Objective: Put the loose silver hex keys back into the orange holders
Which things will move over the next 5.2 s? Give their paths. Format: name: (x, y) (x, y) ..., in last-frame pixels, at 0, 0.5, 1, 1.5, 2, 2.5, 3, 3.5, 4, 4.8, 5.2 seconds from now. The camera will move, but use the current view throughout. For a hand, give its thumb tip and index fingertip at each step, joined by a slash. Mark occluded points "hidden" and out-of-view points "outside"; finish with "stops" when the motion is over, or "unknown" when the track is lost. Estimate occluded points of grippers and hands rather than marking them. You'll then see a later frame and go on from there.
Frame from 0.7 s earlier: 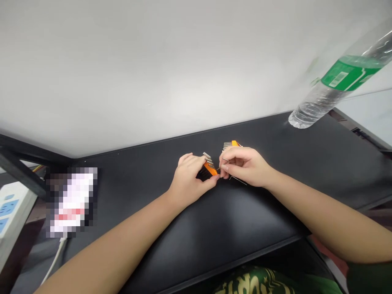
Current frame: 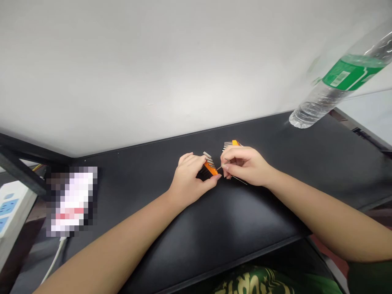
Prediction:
thinnest silver hex key: (240, 180) hidden hidden hidden (234, 177) (222, 164) (220, 167) (219, 169) hidden hidden hidden
left hand: (216, 175)/(211, 168) (216, 174)/(210, 169) (216, 175)/(210, 170) (216, 175)/(208, 173) (216, 173)/(207, 171) (215, 174)/(209, 167) (215, 173)/(209, 168) (215, 174)/(209, 169) (215, 180)/(213, 172) (107, 186)/(84, 176) (99, 187)/(84, 180)
right hand: (225, 167)/(228, 170) (223, 168)/(223, 174) (223, 164)/(226, 175) (219, 173)/(223, 178) (238, 177)/(240, 177) (226, 168)/(222, 165) (225, 162)/(223, 169) (223, 166)/(221, 173) (216, 176)/(225, 179) (217, 174)/(216, 173) (238, 143)/(239, 136)

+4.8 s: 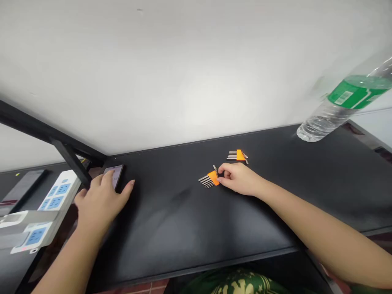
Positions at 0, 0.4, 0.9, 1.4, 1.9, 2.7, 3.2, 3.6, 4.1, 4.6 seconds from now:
orange hex key holder: (214, 177) (214, 177) (214, 177) (214, 175) (214, 175) (216, 172) (215, 172) (215, 174) (213, 173) (204, 167)
orange holder full of hex keys: (240, 155) (239, 153) (247, 146) stops
left hand: (131, 181)/(115, 171) (126, 181)/(116, 174) (196, 190)/(193, 178) (215, 181)/(213, 172) (212, 179)/(213, 174) (219, 177)/(212, 175) (217, 177)/(214, 172) (218, 177)/(213, 174) (217, 178)/(212, 174) (208, 172)/(203, 166)
right hand: (220, 179)/(219, 179) (241, 152)/(243, 146) (244, 150)/(244, 142) (214, 170)/(213, 163) (216, 174)/(213, 171) (217, 167)/(219, 169) (219, 168)/(221, 172) (217, 170)/(221, 174) (226, 160)/(228, 163) (235, 155)/(230, 154)

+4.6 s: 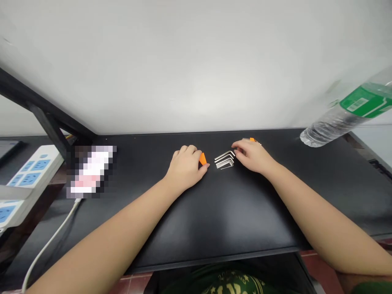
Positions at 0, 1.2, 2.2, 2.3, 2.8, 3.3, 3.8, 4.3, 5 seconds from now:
orange hex key holder: (203, 159) (205, 157) (214, 169) (215, 171) (214, 167) (213, 163) (211, 162) (206, 157) (213, 165)
largest silver hex key: (224, 154) (219, 152) (220, 161) (216, 162) (217, 160) (219, 155) (216, 152) (208, 148) (217, 155)
left hand: (207, 165)/(202, 158) (206, 152)/(204, 151) (218, 163)/(215, 162) (219, 164)/(216, 164) (222, 175)/(220, 165) (219, 173)/(217, 159) (218, 173)/(214, 156) (213, 165)/(207, 153) (218, 174)/(216, 160)
right hand: (237, 151)/(232, 150) (231, 151)/(229, 153) (226, 163)/(220, 165) (225, 164)/(217, 166) (225, 164)/(216, 164) (233, 153)/(224, 151) (233, 155)/(230, 157) (233, 150)/(230, 154) (230, 163)/(221, 166)

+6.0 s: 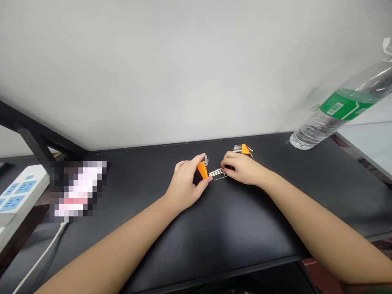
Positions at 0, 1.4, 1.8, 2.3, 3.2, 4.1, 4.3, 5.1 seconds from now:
medium silver hex key: (216, 171) (209, 167) (210, 168) (207, 168) hidden hidden hidden hidden
medium silver hex key: hidden (217, 172) (217, 172) (217, 172) (223, 164) (210, 170) (210, 170) hidden
left hand: (209, 177)/(205, 155) (207, 173)/(202, 160) (207, 177)/(207, 163) (208, 177)/(207, 163) (206, 174)/(205, 161) (207, 177)/(207, 163) (209, 178)/(210, 164) (207, 173)/(204, 159)
right hand: (225, 168)/(223, 170) (222, 166)/(216, 170) (224, 169)/(216, 172) (228, 168)/(226, 170) (232, 169)/(231, 170) (219, 173)/(213, 175) (215, 175)/(211, 179) (226, 173)/(227, 175)

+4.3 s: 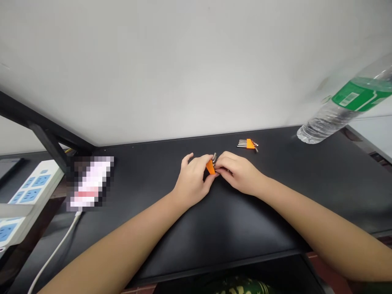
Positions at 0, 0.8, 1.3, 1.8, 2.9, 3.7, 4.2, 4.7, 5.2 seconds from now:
thin silver hex key: hidden hidden (224, 170) (224, 170) hidden (228, 171) (229, 175) (222, 164) (220, 162)
small silver hex key: (221, 170) (221, 170) (222, 168) (229, 160) (218, 167) hidden hidden hidden hidden
left hand: (214, 174)/(214, 159) (212, 169)/(209, 155) (212, 169)/(209, 155) (213, 170)/(209, 155) (215, 173)/(214, 158) (215, 172)/(212, 157) (214, 172)/(212, 156) (214, 169)/(208, 154) (217, 172)/(210, 157)
right hand: (220, 170)/(216, 174) (231, 168)/(231, 171) (234, 166)/(232, 171) (238, 167)/(238, 168) (221, 169)/(218, 173) (237, 168)/(236, 168) (238, 172)/(237, 173) (232, 161)/(231, 164) (230, 159)/(229, 166)

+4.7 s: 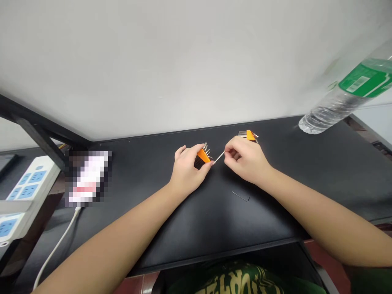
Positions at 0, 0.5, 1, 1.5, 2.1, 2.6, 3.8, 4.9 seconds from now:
orange hex key holder: (203, 155) (205, 158) (205, 158) (204, 158) (205, 159) (206, 159) (211, 165) (211, 165)
thinnest silver hex key: (241, 197) (241, 197) (241, 197) (241, 197) (241, 197) hidden (216, 164) (214, 164)
left hand: (211, 162)/(205, 146) (214, 164)/(207, 149) (215, 164)/(207, 149) (213, 163)/(206, 148) (213, 165)/(208, 148) (211, 165)/(209, 149) (216, 170)/(215, 155) (216, 171)/(214, 155)
right hand: (230, 153)/(229, 156) (228, 151)/(227, 158) (226, 150)/(226, 158) (221, 156)/(219, 162) (226, 171)/(229, 171) (225, 176)/(224, 179) (217, 162)/(221, 159) (217, 160)/(215, 160)

